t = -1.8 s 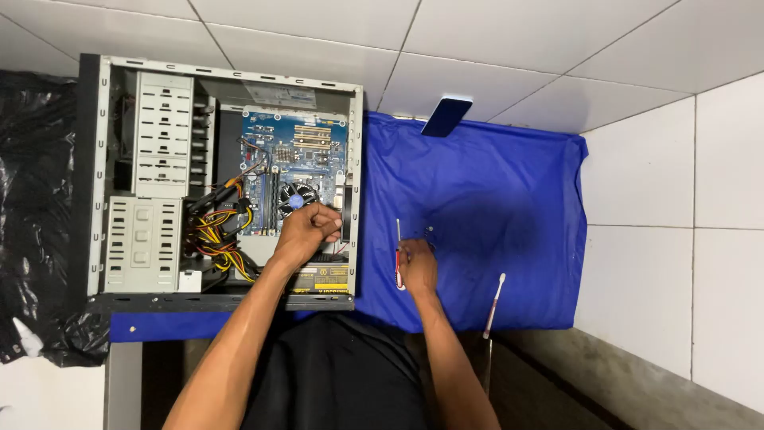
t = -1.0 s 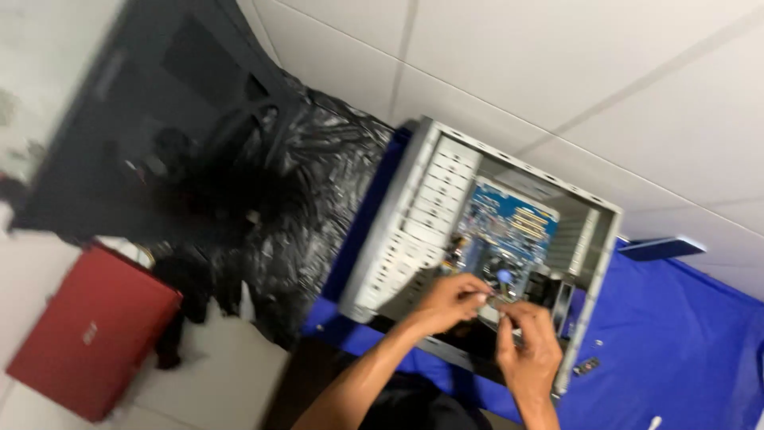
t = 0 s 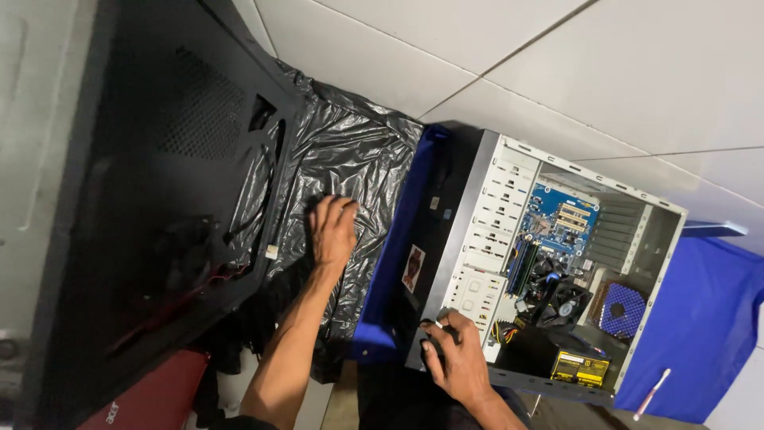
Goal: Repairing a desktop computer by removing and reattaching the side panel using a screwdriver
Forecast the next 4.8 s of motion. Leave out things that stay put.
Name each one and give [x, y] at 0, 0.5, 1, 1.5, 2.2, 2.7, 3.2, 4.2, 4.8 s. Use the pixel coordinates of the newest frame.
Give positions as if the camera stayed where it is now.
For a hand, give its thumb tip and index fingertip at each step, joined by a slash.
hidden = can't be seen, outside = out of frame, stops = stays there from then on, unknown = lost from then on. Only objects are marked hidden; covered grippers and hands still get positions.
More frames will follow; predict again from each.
small black drive bay cover: hidden hidden hidden hidden [258, 325] [258, 325] [258, 325] [266, 324] [289, 364]
left hand: [349, 215]/[357, 205] [365, 215]/[362, 206] [384, 197]/[381, 175] [414, 186]/[404, 141] [373, 295]/[372, 260] [367, 334]/[361, 317] [372, 340]/[365, 330] [286, 335]/[258, 327] [300, 370]/[293, 347]
right hand: [427, 343]/[427, 323] [427, 342]/[427, 323] [426, 340]/[426, 321] [427, 342]/[426, 323] [426, 344]/[429, 324] [462, 362]/[461, 353] [467, 373]/[464, 365] [472, 387]/[467, 376] [467, 387]/[462, 375]

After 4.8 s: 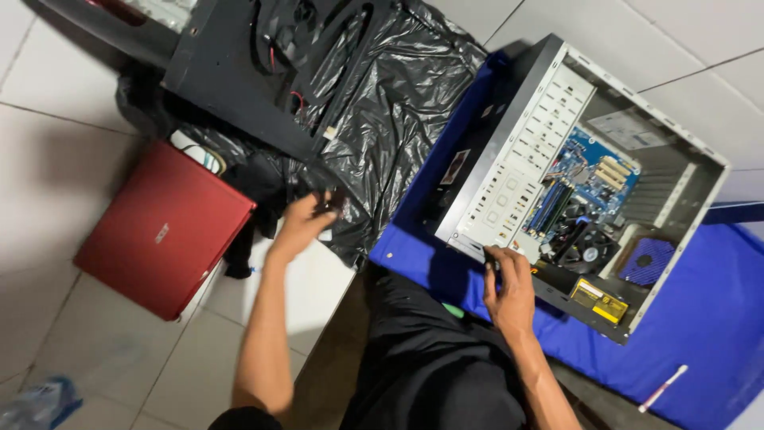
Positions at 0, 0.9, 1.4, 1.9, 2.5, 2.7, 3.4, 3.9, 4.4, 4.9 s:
open desktop computer case: [579, 191] [556, 171] [570, 188] [568, 184] [567, 180] stops
small black drive bay cover: [331, 203] [428, 183] [421, 187] [437, 201] [428, 200] [429, 199] [422, 202] hidden hidden hidden
left hand: [337, 215]/[336, 196] [431, 197]/[428, 157] [414, 201]/[429, 174] [425, 213]/[443, 192] [424, 214]/[431, 184] [425, 213]/[428, 186] [422, 213]/[421, 188] [424, 240]/[426, 211] [410, 229]/[426, 215] [404, 231]/[425, 216]
right hand: [489, 263]/[487, 247] [475, 226]/[475, 208] [516, 233]/[525, 244] [502, 232]/[506, 240] [513, 248]/[502, 242] [511, 257]/[503, 241] [508, 256]/[501, 248] [503, 264]/[495, 246] [507, 262]/[502, 244] [512, 269]/[506, 242]

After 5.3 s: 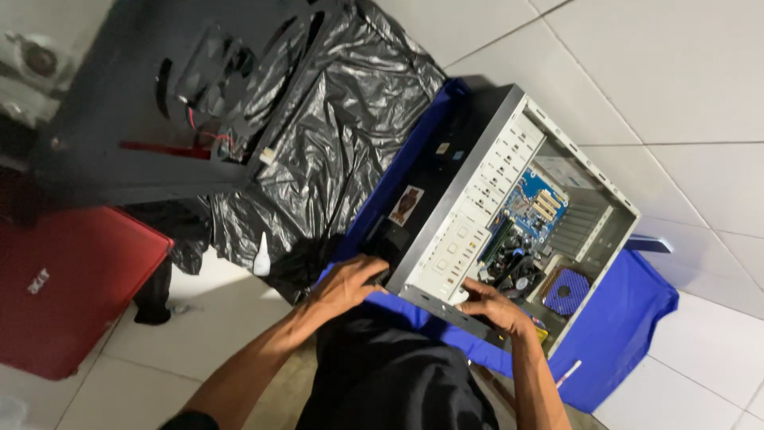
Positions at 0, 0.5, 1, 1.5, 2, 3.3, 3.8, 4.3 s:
black front panel with stickers: [439, 183] [427, 176] [414, 172] [426, 168] [422, 161] [430, 177] [422, 187] [425, 179]
silver drive with black faceplate: hidden hidden [380, 258] [379, 254] [380, 248] hidden [348, 301] [316, 294]
left hand: [381, 285]/[391, 264] [349, 268]/[358, 246] [335, 265]/[339, 241] [346, 259]/[351, 229] [338, 254]/[344, 225] [373, 275]/[384, 262] [361, 284]/[376, 271] [318, 299]/[325, 275]
right hand: [450, 311]/[443, 279] [448, 309]/[443, 278] [436, 293]/[433, 283] [442, 292]/[433, 284] [375, 255]/[380, 229] [380, 316]/[382, 319] [421, 195]/[453, 195] [411, 195]/[437, 196]

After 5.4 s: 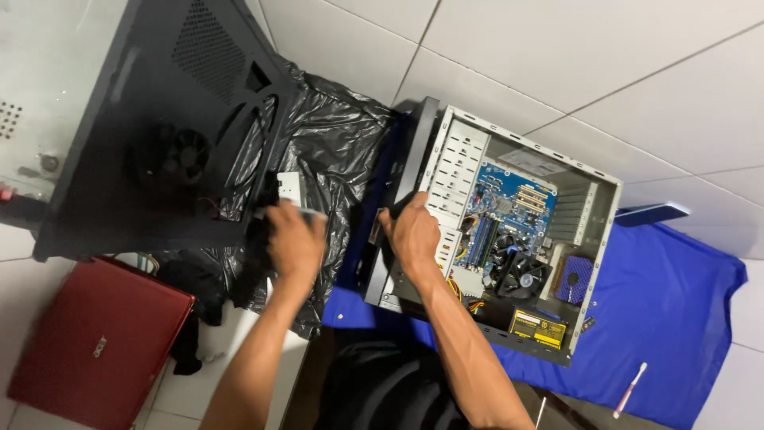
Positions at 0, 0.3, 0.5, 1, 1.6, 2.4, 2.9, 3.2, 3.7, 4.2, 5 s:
open desktop computer case: [507, 233] [507, 233] [507, 233] [499, 233] [496, 239] [491, 252] [491, 244] [490, 240] [492, 235] stops
black front panel with stickers: [400, 203] [399, 202] [401, 203] [400, 204] [411, 222] [405, 233] [404, 224] [408, 221] [413, 224] [418, 214] [417, 210]
left hand: [324, 217]/[290, 206] [368, 223]/[359, 205] [405, 178]/[396, 167] [412, 185]/[400, 163] [420, 156]/[426, 131] [406, 137]/[395, 158] [405, 131]/[392, 153] [380, 204]/[373, 203] [373, 233]/[374, 248] [362, 250]/[382, 235] [407, 148]/[423, 166]
right hand: [383, 212]/[413, 211] [383, 210]/[412, 210] [403, 206]/[419, 211] [411, 210]/[420, 202] [404, 205]/[431, 218] [407, 198]/[435, 219] [423, 125]/[448, 146] [431, 124]/[457, 144] [432, 128]/[458, 141] [374, 301]/[433, 282] [385, 307]/[427, 300]

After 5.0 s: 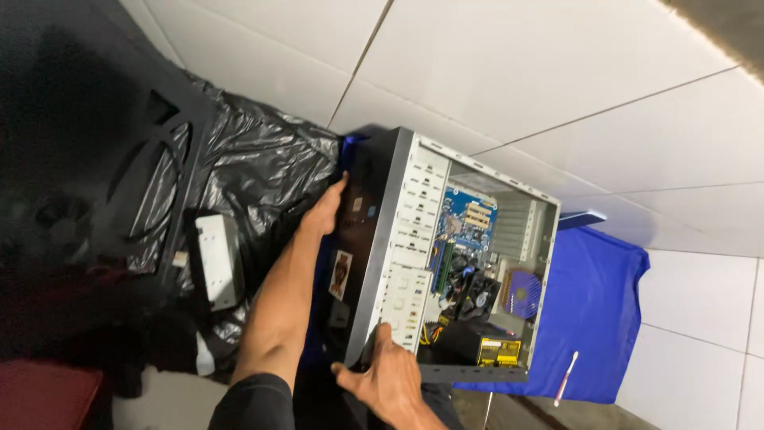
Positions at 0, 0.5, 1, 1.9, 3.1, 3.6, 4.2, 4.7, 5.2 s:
black front panel with stickers: [364, 245] [366, 257] [364, 254] [352, 242] [354, 247] [344, 242] stops
silver drive with black faceplate: [218, 262] [218, 262] [218, 262] [218, 262] [218, 262] [218, 262] [234, 271] [254, 335] [285, 317]
left hand: [348, 173]/[367, 190] [349, 173]/[362, 185] [344, 168]/[348, 182] [304, 248]/[308, 240] [415, 175]/[365, 136] [368, 195]/[343, 163] [214, 313]/[205, 280] [208, 348]/[230, 321] [239, 327]/[262, 305]
right hand: [337, 367]/[381, 350] [363, 339]/[382, 352] [356, 341]/[384, 351] [340, 317]/[363, 330] [331, 315]/[363, 308] [359, 325]/[370, 317] [412, 347]/[420, 349] [305, 363]/[306, 340] [310, 324]/[309, 307]

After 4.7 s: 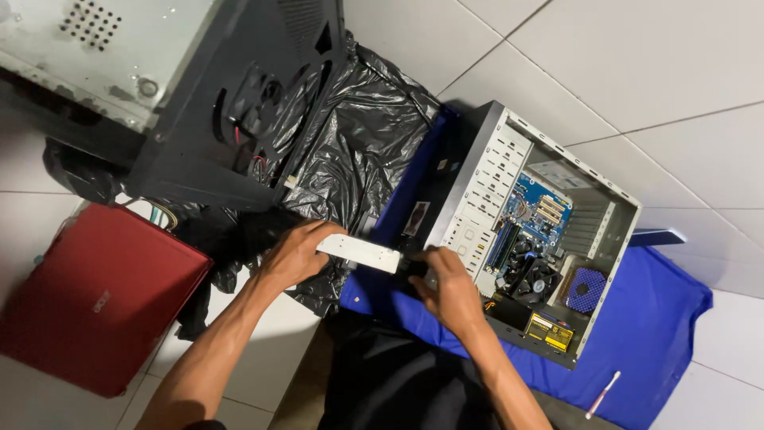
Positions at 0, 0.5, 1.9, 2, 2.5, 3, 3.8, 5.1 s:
silver drive with black faceplate: [358, 253] [378, 249] [396, 263] [395, 263] hidden hidden hidden hidden
small black drive bay cover: [365, 231] [365, 231] [365, 231] [365, 231] [365, 231] [361, 232] [396, 243] hidden
left hand: [320, 253]/[345, 234] [342, 246]/[366, 230] [394, 273]/[400, 253] [394, 271]/[401, 254] [393, 274]/[409, 254] [367, 257]/[351, 233] [388, 241]/[393, 226] [401, 247]/[406, 230]
right hand: [409, 281]/[415, 261] [418, 250]/[418, 236] [477, 283]/[480, 261] [474, 287]/[481, 268] [470, 298]/[471, 297] [470, 295]/[473, 290] [407, 259]/[417, 230] [404, 248]/[409, 247]

